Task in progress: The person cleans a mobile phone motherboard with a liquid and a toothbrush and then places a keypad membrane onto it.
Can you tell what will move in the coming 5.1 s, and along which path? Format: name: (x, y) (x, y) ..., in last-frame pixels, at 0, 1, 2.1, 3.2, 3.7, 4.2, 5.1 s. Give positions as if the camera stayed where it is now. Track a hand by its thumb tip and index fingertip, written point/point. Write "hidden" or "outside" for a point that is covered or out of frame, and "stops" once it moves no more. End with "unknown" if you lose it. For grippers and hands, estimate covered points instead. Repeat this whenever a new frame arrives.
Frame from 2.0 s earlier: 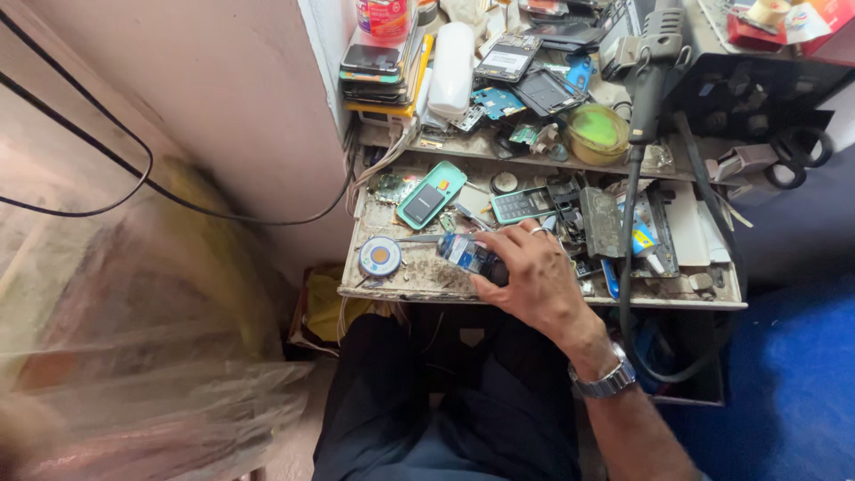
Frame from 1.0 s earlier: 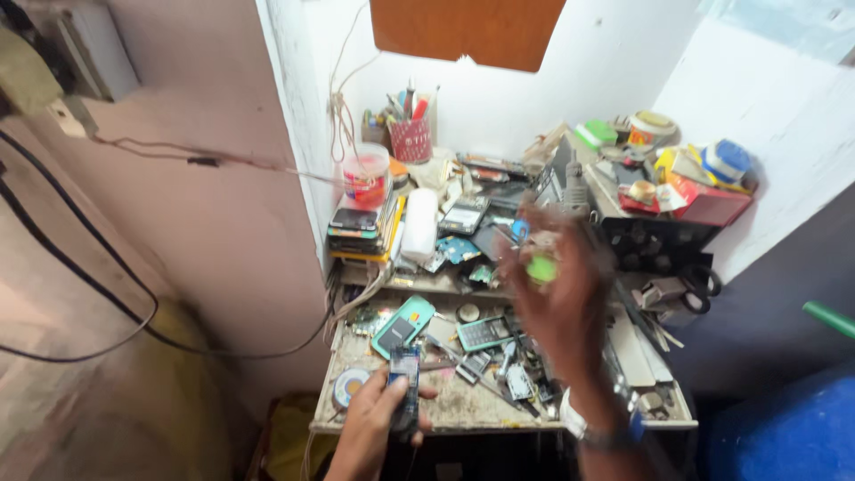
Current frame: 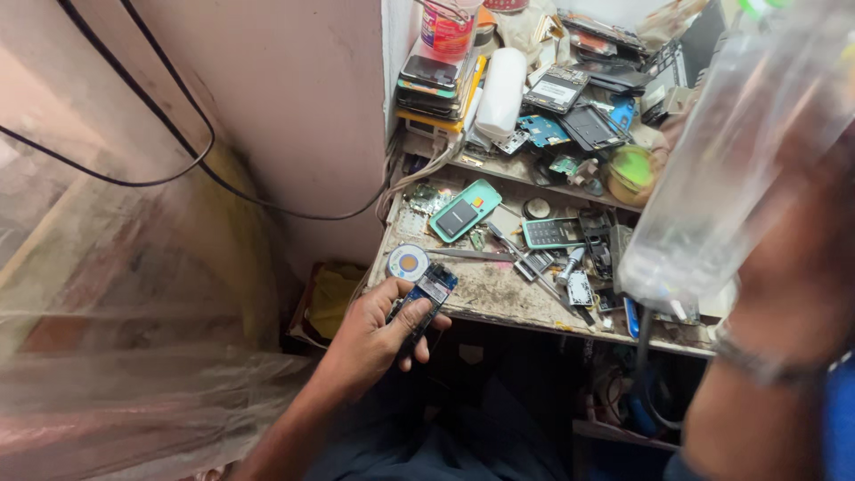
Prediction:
blue phone motherboard with screen: (421, 306) (470, 341) (440, 346) (442, 323) (454, 334) (455, 353) (456, 349)
clear spray bottle: (721, 167) (545, 412) (522, 406) hidden hidden hidden hidden
blue and white toothbrush: (631, 309) (631, 309) (631, 309) (631, 309) (631, 309) (641, 327) (702, 370)
left hand: (427, 300)/(433, 304) (477, 342)/(479, 342) (442, 343)/(447, 346) (448, 316)/(454, 320) (457, 336)/(461, 341) (460, 353)/(463, 357) (462, 348)/(467, 350)
right hand: (660, 229)/(687, 183) (510, 390)/(555, 315) (525, 413)/(512, 350) outside (754, 224)/(762, 224) (629, 323)/(647, 322) (789, 417)/(774, 403)

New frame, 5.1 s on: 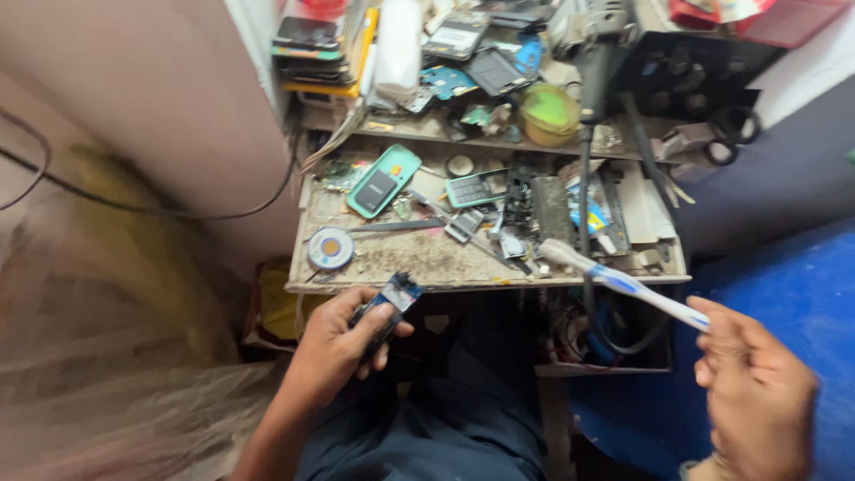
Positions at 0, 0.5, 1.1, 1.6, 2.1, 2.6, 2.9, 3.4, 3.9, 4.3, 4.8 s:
blue phone motherboard with screen: (383, 310) (394, 318) (394, 324) (390, 315) (390, 315) (377, 321) (378, 325) (380, 325) (382, 335) (383, 337) (388, 345)
blue and white toothbrush: (628, 286) (480, 310) (470, 305) (466, 302) (468, 301) (526, 311) (502, 309) (447, 300) (526, 338) (488, 353) (434, 325)
left hand: (387, 308)/(396, 309) (395, 309)/(408, 312) (391, 310)/(407, 304) (390, 307)/(405, 299) (389, 309)/(404, 303) (377, 316)/(394, 312) (376, 317)/(391, 318) (378, 321)/(394, 317) (379, 324)/(395, 329) (385, 330)/(398, 333) (387, 337)/(401, 334)
right hand: (707, 314)/(694, 304) (539, 320)/(520, 314) (528, 316)/(511, 311) (527, 312)/(511, 307) (527, 311)/(512, 307) (578, 322)/(563, 316) (564, 321)/(548, 316) (514, 319)/(503, 314) (554, 359)/(552, 362) (508, 377)/(494, 354) (463, 351)/(451, 319)

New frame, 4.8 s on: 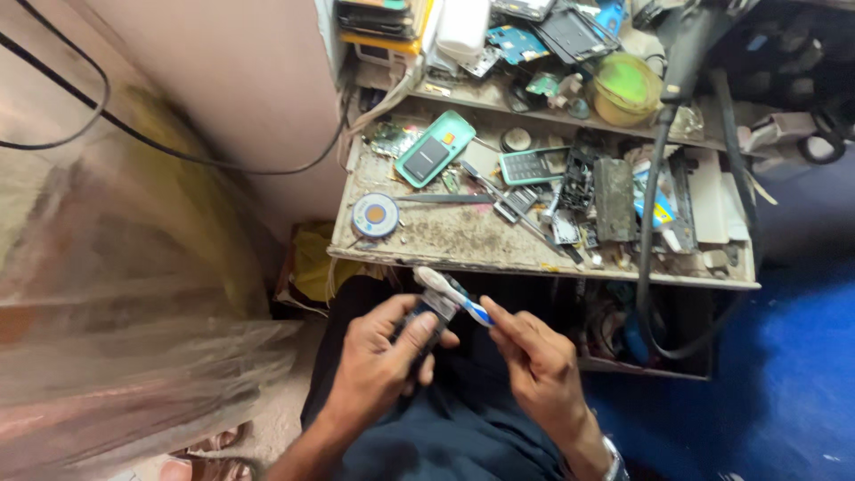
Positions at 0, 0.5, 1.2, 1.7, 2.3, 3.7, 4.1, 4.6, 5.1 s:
blue phone motherboard with screen: (423, 326) (418, 325) (386, 315) (388, 321) (452, 310) (456, 274) stops
blue and white toothbrush: (477, 313) (490, 328) (646, 256) (681, 224) (677, 246) stops
white keypad membrane: hidden hidden hidden hidden hidden (451, 257) (456, 259) (468, 270) (458, 283)
left hand: (424, 318)/(438, 316) (419, 316)/(433, 310) (381, 313)/(396, 306) (385, 332)/(398, 315) (436, 323)/(442, 281) (447, 275)/(433, 279) (452, 299)/(448, 276) (457, 294)/(450, 274) (442, 296)/(437, 295)
right hand: (501, 340)/(492, 307) (501, 340)/(493, 306) (639, 292)/(649, 260) (678, 231)/(688, 221) (607, 266)/(601, 252) (468, 300)/(478, 270) (467, 304)/(475, 270) (468, 304)/(476, 268) (471, 301)/(470, 271)

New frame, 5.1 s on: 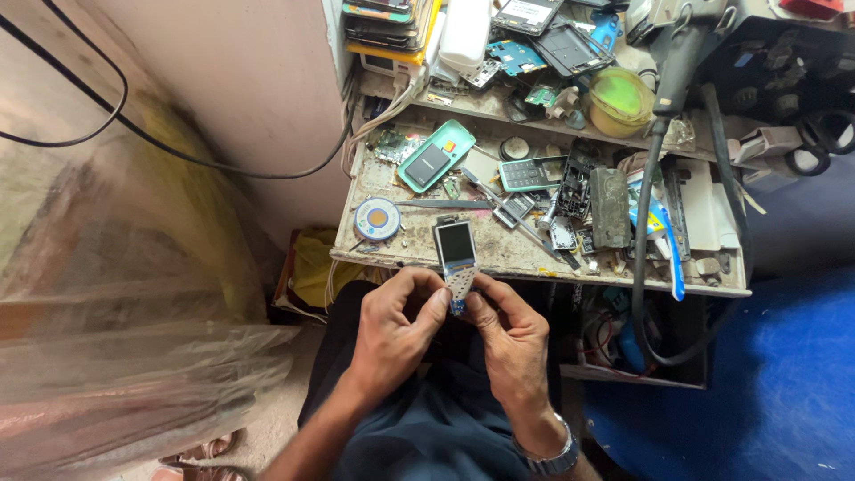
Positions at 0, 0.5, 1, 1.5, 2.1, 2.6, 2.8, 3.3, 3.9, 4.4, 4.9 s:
blue phone motherboard with screen: (457, 266) (460, 268) (462, 242) (467, 241) (460, 226) (468, 214) (468, 214) (457, 216) (464, 265) stops
white keypad membrane: (460, 282) (466, 286) (484, 281) (493, 269) (485, 271) (485, 262) (482, 261) (503, 262) (477, 293) stops
left hand: (443, 293)/(439, 293) (435, 261)/(442, 266) (456, 232)/(448, 194) (467, 252)/(470, 236) (451, 229)/(462, 207) (455, 218)/(472, 180) (455, 210)/(469, 184) (437, 213)/(449, 195) (448, 262)/(457, 247) stops
right hand: (472, 300)/(471, 271) (471, 300)/(463, 286) (501, 284)/(485, 282) (507, 270)/(495, 271) (505, 269)/(492, 273) (506, 264)/(490, 264) (504, 263)/(490, 262) (515, 271)/(504, 270) (493, 285)/(486, 296) (487, 279)/(475, 284) (488, 279)/(477, 286)

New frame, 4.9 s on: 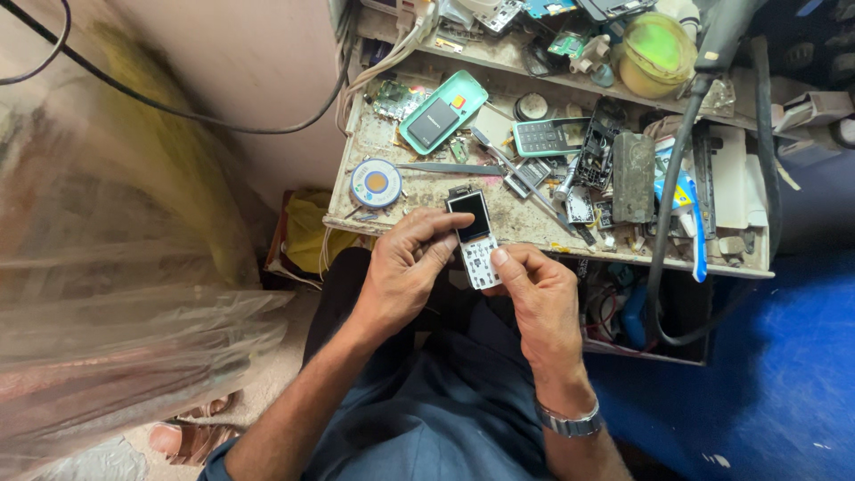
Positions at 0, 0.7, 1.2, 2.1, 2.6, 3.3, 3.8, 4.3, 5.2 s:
left hand: (453, 241)/(467, 221) (451, 239)/(471, 219) (453, 242)/(472, 219) (454, 244)/(471, 220) (452, 242)/(470, 220) (455, 244)/(473, 221) (458, 246)/(473, 223) (463, 256)/(474, 225) (462, 258)/(466, 223)
right hand: (500, 254)/(487, 260) (508, 257)/(496, 263) (506, 258)/(494, 263) (501, 257)/(489, 264) (507, 257)/(495, 265) (501, 259)/(491, 264) (499, 260)/(491, 266) (498, 262)/(491, 268) (496, 275)/(487, 274)

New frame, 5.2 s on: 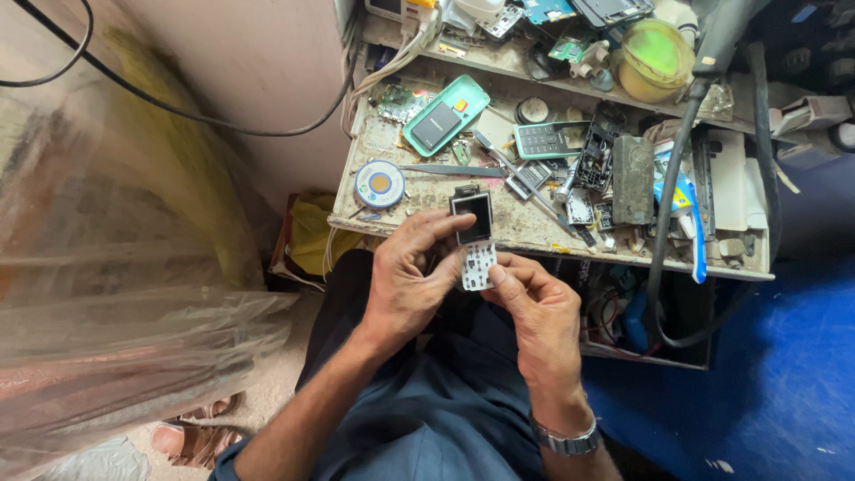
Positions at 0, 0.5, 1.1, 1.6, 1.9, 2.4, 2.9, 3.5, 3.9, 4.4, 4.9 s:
blue phone motherboard with screen: (474, 240) (475, 241) (472, 243) (471, 256) (471, 254) (472, 251) (471, 251) (471, 253) (473, 253) (464, 269) (457, 274)
white keypad membrane: (478, 266) (479, 265) (475, 269) (475, 283) (476, 280) (478, 275) (477, 276) (479, 278) (478, 279) (475, 294) (468, 299)
left hand: (465, 256)/(469, 221) (464, 254)/(468, 218) (458, 244)/(464, 210) (459, 252)/(454, 189) (459, 251)/(455, 191) (460, 251)/(454, 192) (458, 248)/(453, 191) (459, 246)/(454, 193) (455, 249)/(454, 194) (435, 255)/(453, 190) (426, 263)/(455, 202)
right hand: (498, 273)/(489, 272) (495, 270)/(494, 270) (491, 273)/(488, 277) (493, 281)/(485, 284) (496, 280)/(488, 284) (498, 278)/(489, 282) (500, 277)/(489, 278) (502, 276)/(493, 283) (500, 279)/(492, 285) (497, 291)/(488, 292) (487, 300)/(487, 306)

